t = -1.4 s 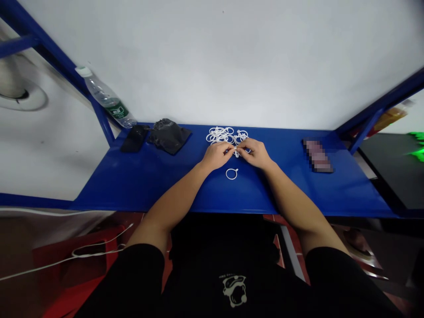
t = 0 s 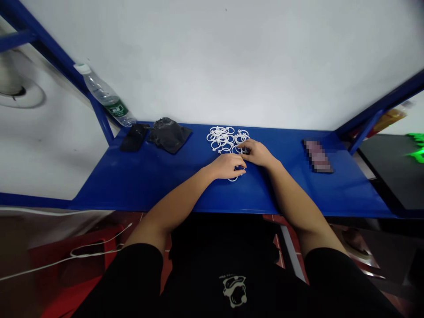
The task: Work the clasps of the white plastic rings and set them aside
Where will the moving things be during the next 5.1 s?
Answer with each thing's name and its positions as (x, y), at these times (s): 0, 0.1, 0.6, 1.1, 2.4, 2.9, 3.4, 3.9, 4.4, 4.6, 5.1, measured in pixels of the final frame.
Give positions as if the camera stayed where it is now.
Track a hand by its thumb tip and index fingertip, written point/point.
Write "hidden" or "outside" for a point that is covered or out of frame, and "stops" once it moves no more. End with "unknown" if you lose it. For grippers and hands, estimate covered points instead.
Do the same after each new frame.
white plastic ring: (238, 149) (238, 149) (240, 148) (232, 144) (236, 146) (244, 156) (244, 172) stops
left hand: (244, 170)/(245, 170) (245, 166)/(245, 166) (236, 152)/(235, 151) (235, 149)/(236, 148) (233, 148)/(234, 150) (237, 156)/(237, 158) (237, 167)/(239, 170) (236, 154)/(236, 154) (236, 153)/(237, 153) (234, 149)/(237, 150) (234, 146)/(236, 147)
right hand: (239, 154)/(236, 149) (239, 153)/(237, 150) (242, 146)/(240, 146) (238, 146)/(234, 144) (238, 148)/(238, 150) (248, 146)/(246, 143) (245, 151)/(243, 148) (249, 148)/(244, 145) (241, 148)/(237, 150) (241, 148)/(236, 150) (240, 151)/(236, 155)

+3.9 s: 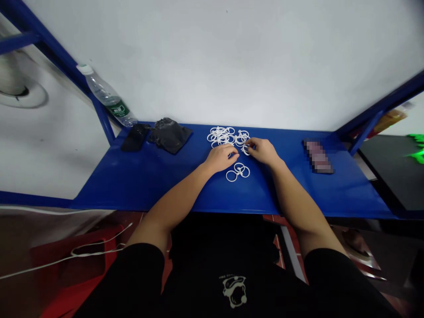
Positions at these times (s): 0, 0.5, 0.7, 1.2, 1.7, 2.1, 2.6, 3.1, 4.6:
white plastic ring: (246, 149) (240, 153) (240, 152) (237, 148) (237, 149) (237, 151) (237, 153) (239, 169) (240, 167)
white plastic ring: hidden hidden hidden hidden hidden (248, 148) (248, 148) (246, 149) (248, 162)
left hand: (237, 154)/(237, 155) (236, 153)/(237, 153) (235, 149)/(237, 151) (234, 146)/(237, 147) (237, 147)/(236, 147) (236, 148)/(236, 149) (238, 149)/(237, 151) (245, 168)/(246, 168) (234, 152)/(235, 151)
right hand: (249, 149)/(244, 145) (241, 148)/(238, 150) (241, 148)/(237, 151) (240, 151)/(236, 155) (239, 147)/(238, 149) (240, 149)/(240, 151) (249, 142)/(247, 141) (245, 150)/(242, 149) (242, 154)/(241, 155)

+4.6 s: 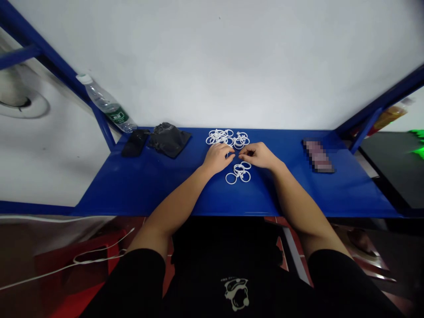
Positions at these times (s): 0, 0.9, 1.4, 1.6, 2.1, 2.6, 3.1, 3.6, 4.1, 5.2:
white plastic ring: hidden (235, 148) (235, 153) (234, 153) (234, 154) (239, 169) stops
left hand: (233, 154)/(234, 153) (228, 144)/(230, 138) (235, 151)/(236, 151) (234, 150)/(235, 151) (234, 150)/(234, 152) (244, 167)/(247, 167) (239, 161)/(241, 160) (237, 158)/(239, 156) (233, 150)/(231, 137) (234, 148)/(237, 145)
right hand: (241, 156)/(240, 157) (238, 152)/(235, 151) (239, 151)/(237, 151) (238, 149)/(236, 149) (236, 149)/(237, 152) (244, 148)/(242, 144) (245, 146)/(243, 145) (245, 143)/(242, 144) (239, 149)/(234, 149) (238, 148)/(235, 145)

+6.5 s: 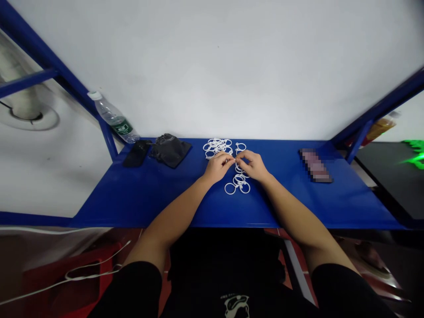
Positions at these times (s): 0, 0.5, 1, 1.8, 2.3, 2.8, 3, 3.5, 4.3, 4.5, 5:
white plastic ring: hidden hidden hidden hidden (240, 154) (241, 156) (243, 158) (238, 159) (234, 163) stops
left hand: (234, 160)/(233, 161) (233, 161)/(234, 152) (235, 162)/(236, 154) (236, 159)/(233, 161) (241, 175)/(241, 171) (245, 185)/(247, 180) (246, 183)/(247, 179) (234, 163)/(235, 156) (233, 161)/(234, 159) stops
right hand: (236, 159)/(236, 162) (235, 159)/(234, 158) (235, 158)/(234, 158) (235, 159)/(233, 161) (243, 163)/(243, 166) (241, 160)/(237, 156) (240, 162)/(238, 154) (242, 162)/(235, 157) (236, 162)/(233, 162) (236, 161)/(233, 162) (241, 155)/(238, 153)

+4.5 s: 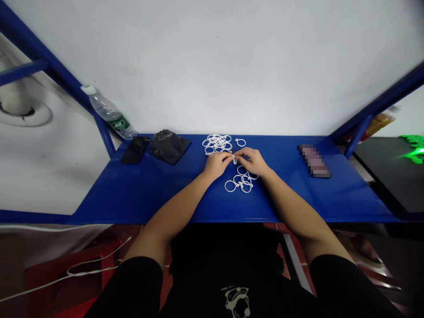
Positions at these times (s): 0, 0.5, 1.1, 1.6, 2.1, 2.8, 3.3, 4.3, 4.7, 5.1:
white plastic ring: (235, 160) (237, 159) (242, 170) (242, 170) (242, 170) hidden hidden hidden hidden hidden
white plastic ring: (241, 143) (241, 143) (245, 154) (235, 156) (247, 164) hidden hidden hidden hidden hidden
white plastic ring: hidden hidden hidden hidden (227, 149) (235, 155) (234, 160) (220, 174) stops
white plastic ring: hidden hidden hidden hidden hidden hidden hidden (220, 155) (230, 157) (234, 157)
left hand: (233, 157)/(234, 158) (233, 156)/(233, 158) (237, 166)/(236, 170) (233, 158)/(234, 157) (227, 159)/(229, 154) (234, 158)/(235, 154) (235, 157)/(235, 158) (221, 161)/(223, 158) (231, 161)/(231, 160) (235, 161)/(235, 160)
right hand: (236, 157)/(233, 158) (241, 150)/(238, 149) (242, 154)/(242, 150) (236, 155)/(232, 156) (239, 161)/(243, 165) (237, 157)/(233, 157) (237, 157)/(235, 160) (229, 169)/(222, 166) (236, 154)/(233, 151) (236, 154)/(230, 153)

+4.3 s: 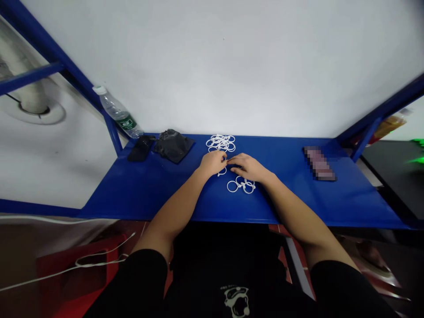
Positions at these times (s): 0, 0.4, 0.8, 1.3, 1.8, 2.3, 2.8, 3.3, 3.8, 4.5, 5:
white plastic ring: (223, 155) (234, 157) (238, 157) (239, 160) (238, 165) (238, 164) (238, 164) (238, 164) hidden hidden hidden
white plastic ring: hidden hidden hidden hidden (213, 150) (214, 150) (224, 150) (237, 149) (237, 162) (236, 162) (238, 168)
left hand: (224, 161)/(226, 159) (234, 162)/(234, 161) (239, 162)/(238, 160) (236, 157)/(235, 160) (227, 159)/(221, 162) (216, 154)/(213, 150) (224, 153)/(226, 151) (235, 157)/(237, 155) (235, 157)/(235, 160) (225, 156)/(226, 152) (224, 155)/(223, 157)
right hand: (232, 169)/(225, 166) (239, 155)/(237, 152) (239, 155)/(234, 153) (239, 157)/(235, 158) (235, 165)/(233, 164) (237, 161)/(234, 161) (238, 159)/(233, 157) (239, 157)/(233, 153) (239, 157)/(237, 158) (235, 164)/(230, 162) (235, 162)/(230, 160)

